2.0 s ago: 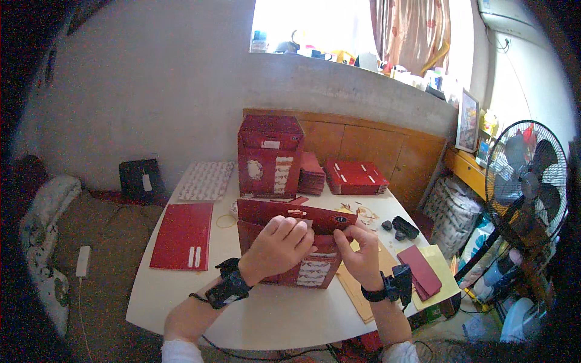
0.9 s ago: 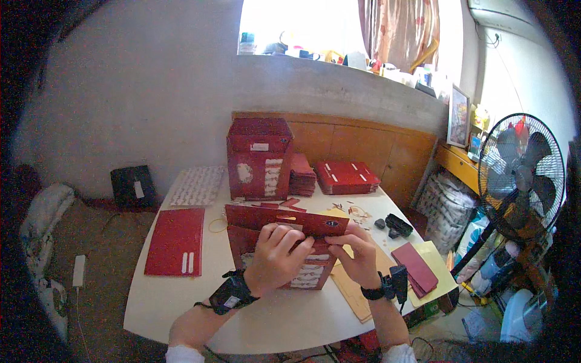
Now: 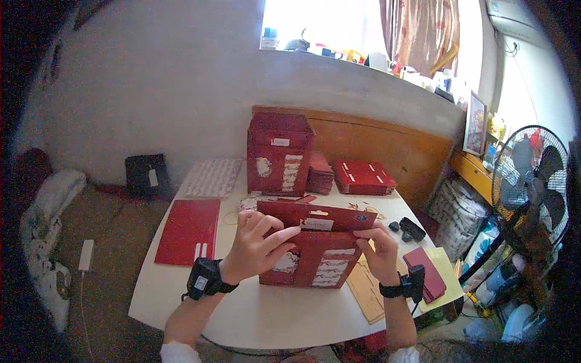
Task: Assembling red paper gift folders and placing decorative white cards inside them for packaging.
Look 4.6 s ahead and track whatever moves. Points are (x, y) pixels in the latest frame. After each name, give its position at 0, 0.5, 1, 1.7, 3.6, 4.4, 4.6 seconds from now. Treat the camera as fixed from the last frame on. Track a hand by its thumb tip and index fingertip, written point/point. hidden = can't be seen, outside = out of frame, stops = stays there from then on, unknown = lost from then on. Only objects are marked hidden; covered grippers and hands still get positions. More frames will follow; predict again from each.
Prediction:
left hand: (289, 246)/(295, 230) (288, 243)/(296, 229) (280, 240)/(256, 210) (277, 243)/(272, 231) (285, 250)/(285, 246) (272, 251)/(276, 245) (270, 250)/(274, 245)
right hand: (357, 242)/(357, 234) (316, 240)/(315, 229) (281, 227)/(284, 224) (283, 232)/(287, 224) (324, 246)/(323, 241) (351, 236)/(352, 234) (351, 235)/(352, 233)

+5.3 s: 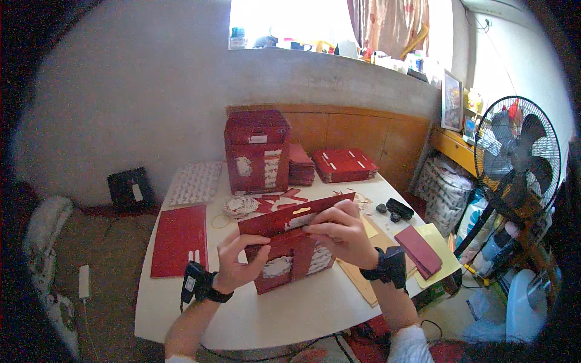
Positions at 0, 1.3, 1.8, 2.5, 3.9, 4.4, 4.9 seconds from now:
left hand: (263, 246)/(264, 239) (261, 247)/(259, 242) (261, 248)/(252, 243) (263, 251)/(248, 244) (268, 258)/(262, 248) (271, 258)/(267, 247) (269, 253)/(265, 244)
right hand: (317, 233)/(312, 228) (319, 233)/(317, 228) (320, 235)/(320, 229) (296, 242)/(298, 232) (326, 244)/(336, 237) (313, 252)/(316, 241) (304, 248)/(303, 241)

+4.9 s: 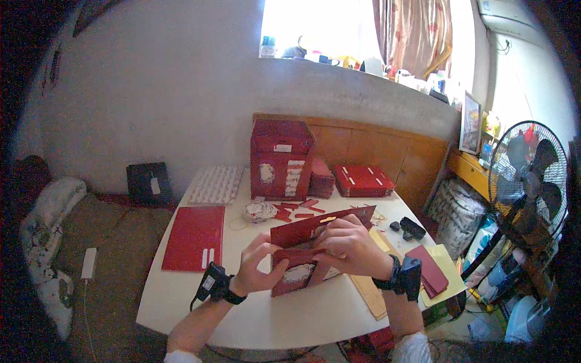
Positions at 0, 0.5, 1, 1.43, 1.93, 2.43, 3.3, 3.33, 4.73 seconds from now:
red paper gift folder with white cards: (317, 251) (315, 249) (314, 249) (315, 250) (314, 248) (312, 246) (305, 246) stops
left hand: (286, 258)/(283, 248) (284, 254)/(282, 246) (282, 254)/(279, 244) (283, 253)/(278, 243) (280, 252)/(276, 241) (270, 247)/(262, 235) (264, 246)/(251, 227) stops
right hand: (319, 256)/(320, 249) (318, 252)/(318, 244) (347, 235)/(355, 231) (346, 235)/(356, 232) (361, 224)/(365, 215) (362, 231)/(366, 220) (357, 241)/(356, 228) stops

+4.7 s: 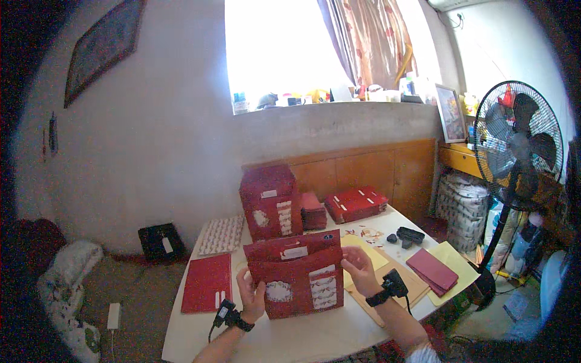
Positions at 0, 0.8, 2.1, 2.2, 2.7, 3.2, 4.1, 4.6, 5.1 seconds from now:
left hand: (262, 281)/(247, 266) (252, 282)/(247, 275) (267, 277)/(266, 269) (267, 278)/(265, 271) (266, 274)/(264, 275) (268, 275)/(262, 278) (269, 264)/(262, 257) (261, 270)/(252, 261) (276, 286)/(275, 267)
right hand: (341, 262)/(341, 250) (337, 269)/(339, 257) (324, 268)/(319, 258) (321, 267)/(319, 259) (320, 264)/(322, 259) (325, 262)/(330, 260) (321, 256)/(336, 233) (329, 261)/(332, 250) (329, 271)/(321, 260)

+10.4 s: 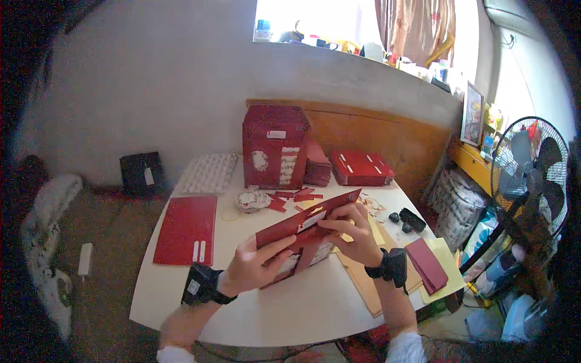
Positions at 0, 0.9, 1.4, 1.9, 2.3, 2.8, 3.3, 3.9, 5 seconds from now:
red paper gift folder with white cards: (303, 240) (301, 238) (300, 238) (299, 239) (298, 238) (297, 238) (297, 238) (294, 238) (293, 233)
left hand: (287, 252)/(294, 237) (283, 249)/(288, 237) (280, 248)/(283, 239) (282, 247)/(284, 239) (282, 242)/(282, 237) (280, 241)/(280, 237) (274, 242)/(276, 237) (267, 243)/(269, 238) (248, 231)/(247, 217)
right hand: (327, 235)/(322, 222) (330, 228)/(325, 222) (333, 225)/(331, 222) (307, 236)/(305, 235) (304, 234)/(304, 232) (316, 233)/(315, 230) (332, 227)/(331, 226) (339, 225)/(342, 220) (372, 214)/(376, 215)

